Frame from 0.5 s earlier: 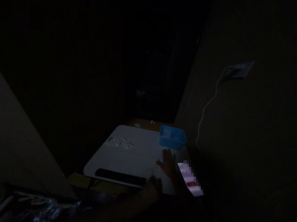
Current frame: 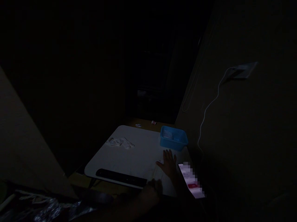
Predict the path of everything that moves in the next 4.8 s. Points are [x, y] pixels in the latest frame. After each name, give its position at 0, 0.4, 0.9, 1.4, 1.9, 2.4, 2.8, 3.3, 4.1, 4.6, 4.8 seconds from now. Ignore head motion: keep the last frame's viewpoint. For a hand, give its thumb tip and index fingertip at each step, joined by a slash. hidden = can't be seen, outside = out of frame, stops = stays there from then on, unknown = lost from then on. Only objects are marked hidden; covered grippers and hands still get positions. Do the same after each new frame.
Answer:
right hand: [156, 161]/[163, 151] [157, 161]/[162, 153] [163, 156]/[163, 153] [163, 157]/[163, 153] [162, 158]/[163, 153] [157, 166]/[160, 155] [157, 160]/[161, 152] [156, 158]/[161, 151] [156, 174]/[160, 158] [161, 163]/[164, 153] [157, 172]/[158, 158]

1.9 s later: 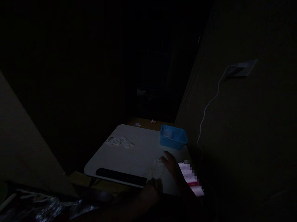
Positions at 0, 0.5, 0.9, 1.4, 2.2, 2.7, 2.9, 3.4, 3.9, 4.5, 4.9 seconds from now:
left hand: [156, 191]/[160, 184] [156, 191]/[161, 183] [157, 191]/[161, 183] [155, 190]/[160, 183] [156, 190]/[160, 183] [156, 190]/[160, 182] [156, 190]/[160, 182] [156, 191]/[161, 183] [158, 186]/[160, 186] [155, 189]/[159, 187] [153, 182]/[157, 180]
right hand: [162, 157]/[163, 152] [157, 165]/[160, 154] [157, 159]/[161, 151] [156, 157]/[161, 150] [156, 173]/[160, 157] [160, 162]/[164, 152] [157, 171]/[158, 157] [160, 161]/[161, 155] [162, 187]/[155, 176] [164, 193]/[158, 186] [162, 184]/[160, 180]

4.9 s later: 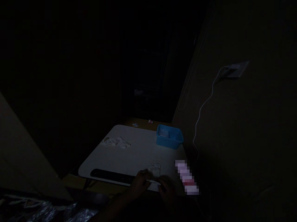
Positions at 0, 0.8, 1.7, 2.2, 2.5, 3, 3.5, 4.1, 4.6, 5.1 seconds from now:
white plastic bag: [155, 173] [157, 169] [156, 166] [158, 171] [157, 169] [156, 165] stops
left hand: [149, 182]/[153, 180] [153, 172]/[157, 165] [158, 179]/[160, 167] [158, 180]/[158, 166] [155, 173]/[159, 166] [153, 167]/[157, 160] [155, 170]/[157, 161] [155, 170]/[157, 162] [154, 171]/[157, 161] [154, 167]/[154, 158]
right hand: [158, 184]/[156, 179] [161, 172]/[161, 165] [154, 175]/[154, 166] [163, 178]/[157, 175] [162, 171]/[157, 167] [161, 166]/[158, 158] [157, 167]/[155, 160] [158, 167]/[156, 159] [158, 168]/[156, 161] [160, 163]/[158, 161]

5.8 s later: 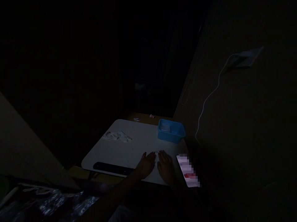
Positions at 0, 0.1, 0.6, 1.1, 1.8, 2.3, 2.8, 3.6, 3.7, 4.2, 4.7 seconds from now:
white plastic bag: [157, 159] [157, 159] [157, 159] [157, 159] [157, 158] [153, 157] [153, 160] [154, 162] [155, 162] [152, 148] [153, 157]
left hand: [154, 163]/[157, 156] [154, 164]/[157, 156] [154, 163]/[158, 158] [153, 165]/[157, 159] [154, 165]/[157, 161] [149, 156]/[153, 152] [153, 164]/[154, 155] [152, 164]/[152, 151] [152, 163]/[152, 151] [145, 155]/[144, 146] [150, 162]/[154, 155]
right hand: [158, 163]/[157, 156] [156, 163]/[157, 154] [159, 166]/[157, 158] [160, 165]/[157, 160] [162, 164]/[158, 163] [158, 159]/[156, 152] [154, 164]/[152, 155] [154, 157]/[152, 156] [155, 158]/[153, 157] [158, 149]/[155, 148] [155, 161]/[153, 158]

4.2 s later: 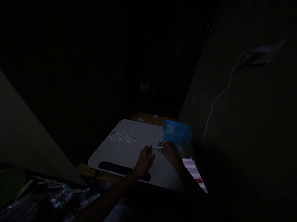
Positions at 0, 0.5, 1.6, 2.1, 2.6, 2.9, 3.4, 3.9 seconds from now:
white plastic bag: [156, 150] [158, 159] stops
left hand: [150, 156]/[148, 147] [154, 164]/[158, 156] [156, 166]/[158, 156] [153, 161]/[156, 159] [155, 161]/[157, 156] [155, 163]/[157, 157] [155, 163]/[157, 154] [156, 161]/[156, 149]
right hand: [162, 151]/[160, 150] [159, 163]/[157, 159] [160, 163]/[157, 160] [160, 163]/[157, 162] [162, 160]/[159, 154] [162, 160]/[159, 156] [160, 159]/[159, 154] [160, 158]/[158, 157]

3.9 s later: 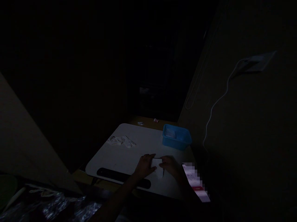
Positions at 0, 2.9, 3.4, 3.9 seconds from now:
white plastic bag: [157, 164] [170, 134] stops
white plastic bag: [122, 141] [151, 152] [152, 159] [152, 158]
left hand: [156, 167]/[155, 154] [143, 140]/[144, 144] [144, 162]/[146, 155] [140, 156]/[144, 153]
right hand: [160, 164]/[158, 162] [157, 154]/[154, 155] [163, 170]/[161, 165] [167, 163]/[166, 166]

